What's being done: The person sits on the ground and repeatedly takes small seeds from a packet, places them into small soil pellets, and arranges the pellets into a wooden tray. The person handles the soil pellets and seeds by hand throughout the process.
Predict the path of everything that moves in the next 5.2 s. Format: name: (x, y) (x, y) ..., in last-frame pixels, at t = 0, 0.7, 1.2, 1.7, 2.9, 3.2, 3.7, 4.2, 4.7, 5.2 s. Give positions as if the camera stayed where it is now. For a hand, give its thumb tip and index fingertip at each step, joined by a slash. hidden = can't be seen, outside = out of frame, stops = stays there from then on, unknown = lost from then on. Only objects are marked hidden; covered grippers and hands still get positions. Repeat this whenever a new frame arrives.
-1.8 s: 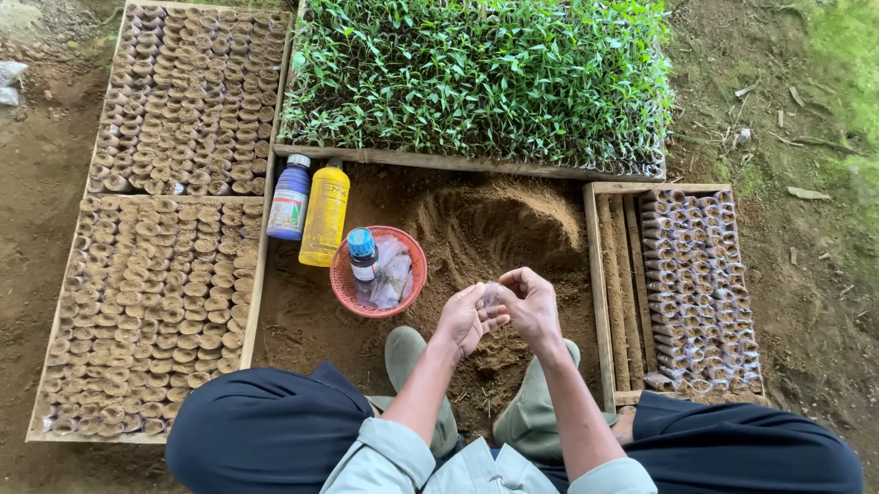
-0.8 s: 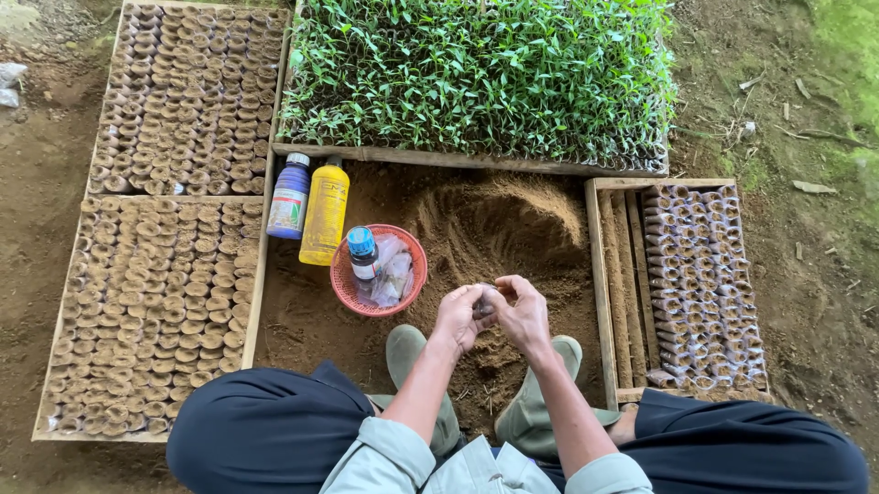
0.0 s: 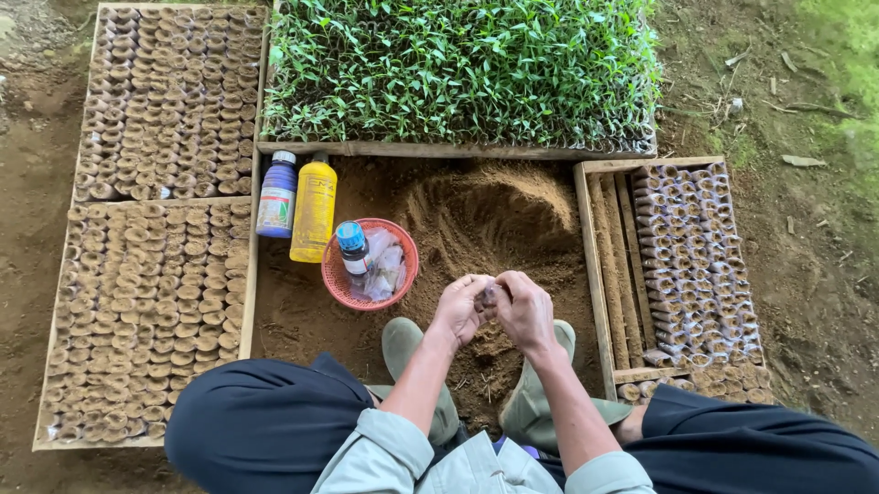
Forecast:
small clear plastic seedling bag: (486, 296) (486, 305) (481, 296) (470, 292) (462, 282) (463, 284) (463, 286) (462, 287) (465, 283) (466, 281)
left hand: (489, 280)/(489, 280) (489, 282)/(485, 288) (472, 272)/(483, 281) (463, 270)/(470, 277) (449, 267)/(459, 269) stops
right hand: (495, 290)/(496, 287) (494, 298)/(494, 296) (494, 294)/(493, 292) (499, 291)/(499, 300) (456, 304)/(460, 275) (465, 265)/(479, 274) (504, 281)/(498, 281) (485, 267)/(479, 265) stops

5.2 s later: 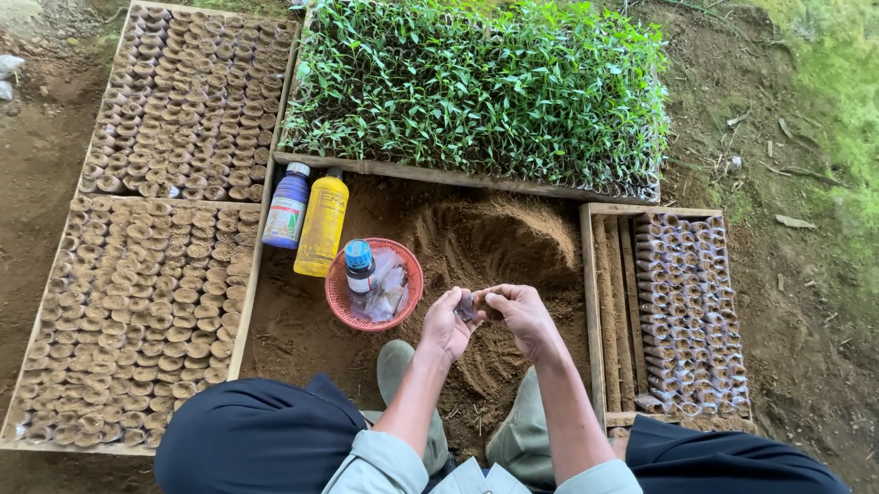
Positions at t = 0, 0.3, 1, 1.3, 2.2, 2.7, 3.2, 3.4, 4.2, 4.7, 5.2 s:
left hand: (455, 285)/(462, 291) (455, 283)/(463, 290) (455, 284)/(462, 289) (455, 283)/(463, 287) (466, 287)/(471, 293) (473, 291)/(482, 298) (466, 288)/(471, 291) (467, 289)/(469, 291) (464, 291)/(486, 293) (462, 291)/(473, 289) (456, 291)/(473, 288)
right hand: (488, 296)/(482, 292) (491, 296)/(484, 292) (488, 294)/(480, 290) (486, 293)/(477, 289) (484, 298)/(481, 295) (490, 298)/(485, 294) (492, 301)/(491, 306) (482, 307)/(483, 309) (485, 302)/(485, 298) (493, 300)/(491, 299) (466, 317)/(467, 308)

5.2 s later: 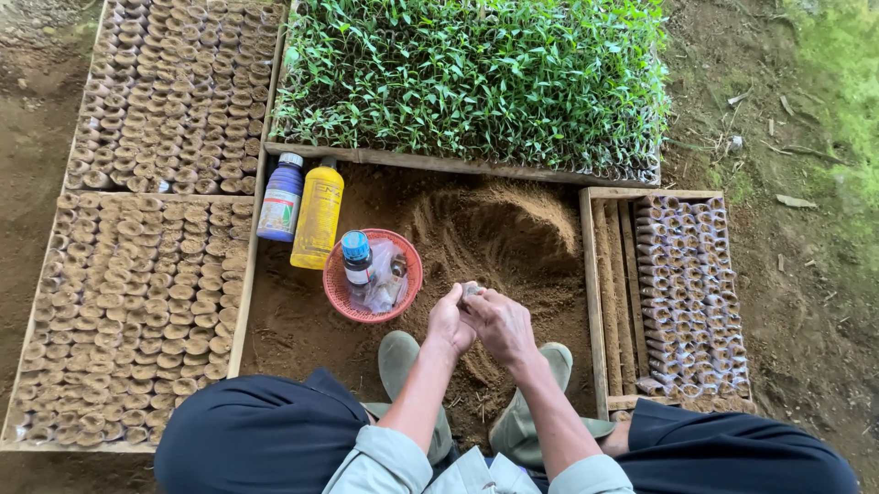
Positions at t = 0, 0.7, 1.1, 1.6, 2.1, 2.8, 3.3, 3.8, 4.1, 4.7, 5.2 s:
left hand: (453, 285)/(470, 282) (438, 285)/(459, 282) (435, 285)/(456, 283) (439, 279)/(461, 278) (436, 275)/(456, 274) (444, 275)/(460, 275) (445, 275)/(461, 278) (442, 272)/(462, 278) (452, 271)/(469, 283) (443, 277)/(459, 283) (460, 279)/(472, 276)
right hand: (465, 312)/(465, 303) (495, 320)/(505, 304) (482, 314)/(477, 292) (498, 298)/(494, 294) (487, 286)/(483, 280) (477, 282)/(471, 272) (478, 289)/(469, 271) (476, 279)/(468, 267) (464, 290)/(465, 280) (467, 300)/(465, 296) (483, 297)/(482, 290)

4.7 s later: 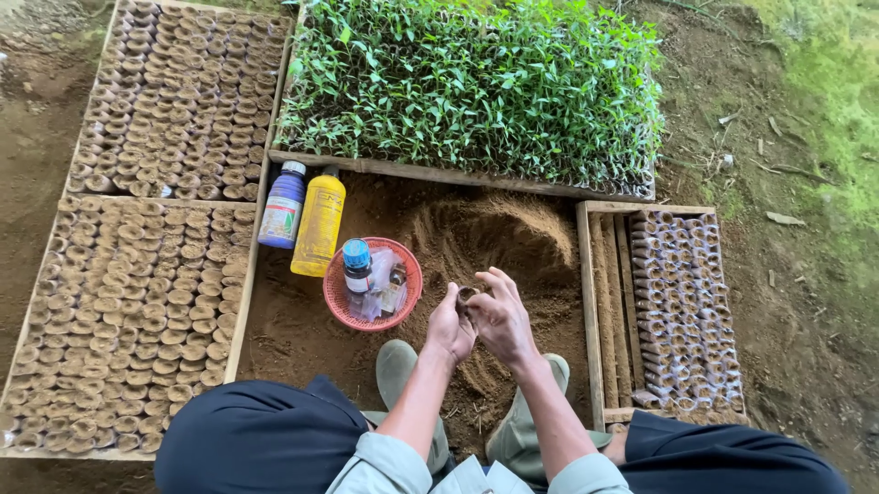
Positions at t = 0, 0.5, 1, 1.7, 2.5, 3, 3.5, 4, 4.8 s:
small clear plastic seedling bag: (467, 299) (475, 300) (479, 302) (461, 299) (465, 304) (481, 312) (490, 325) (510, 326) (591, 360)
left hand: (447, 284)/(462, 290) (463, 287)/(475, 283) (464, 285)/(478, 279) (441, 286)/(458, 282) (446, 289)/(460, 284) (459, 292)/(472, 286) (469, 299)/(485, 294) (485, 302)/(498, 292) (573, 342)/(580, 345)
right hand: (472, 308)/(470, 303) (488, 304)/(486, 297) (479, 289)/(481, 279) (503, 290)/(502, 289) (492, 311)/(493, 308) (484, 311)/(476, 299) (481, 313)/(486, 298) (487, 317)/(490, 306) (592, 354)/(589, 347)

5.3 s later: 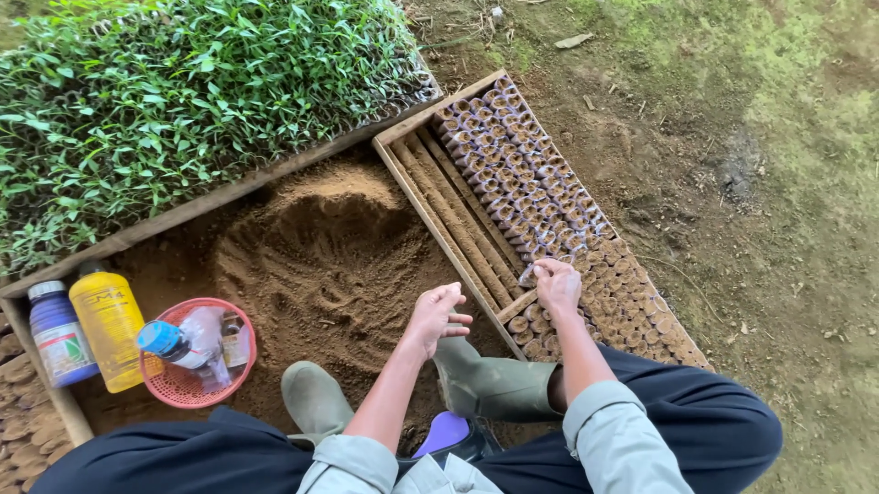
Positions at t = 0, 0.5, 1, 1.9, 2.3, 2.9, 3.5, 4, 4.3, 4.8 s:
small clear plastic seedling bag: hidden hidden hidden hidden hidden hidden (208, 396) (282, 334) (293, 330) (312, 320)
left hand: (456, 289)/(456, 286) (437, 292)/(439, 288) (397, 302)/(399, 301) (324, 357)/(329, 361) (292, 372)/(299, 370) (282, 384)/(281, 379) (282, 386)/(284, 384) (275, 345)/(285, 339) (296, 333)/(292, 330) (307, 326)/(310, 327)
right hand: (537, 269)/(533, 267) (533, 267)/(531, 264) (493, 252)/(496, 251) (310, 325)/(322, 322) (248, 355)/(249, 348) (236, 388)/(225, 394) (216, 393)/(210, 393) (276, 335)/(269, 329) (292, 329)/(283, 324) (319, 311)/(308, 312)

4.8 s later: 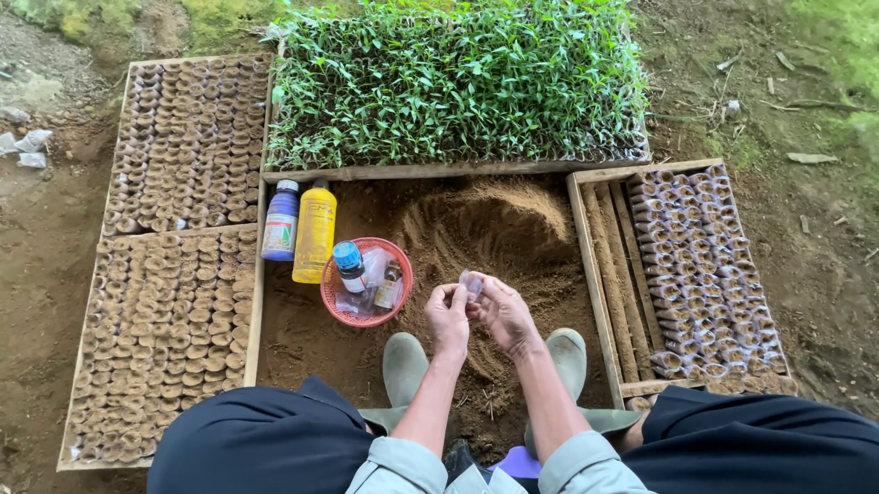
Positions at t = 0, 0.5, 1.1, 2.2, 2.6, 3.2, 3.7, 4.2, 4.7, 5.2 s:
right hand: (482, 278)/(471, 274) (474, 295)/(470, 295) (465, 305)/(468, 301) (474, 296)/(473, 295) (470, 293)/(471, 293) (482, 279)/(483, 284) (478, 298)/(488, 271) (501, 298)/(500, 294) (486, 278)/(481, 275) (488, 283)/(479, 276)

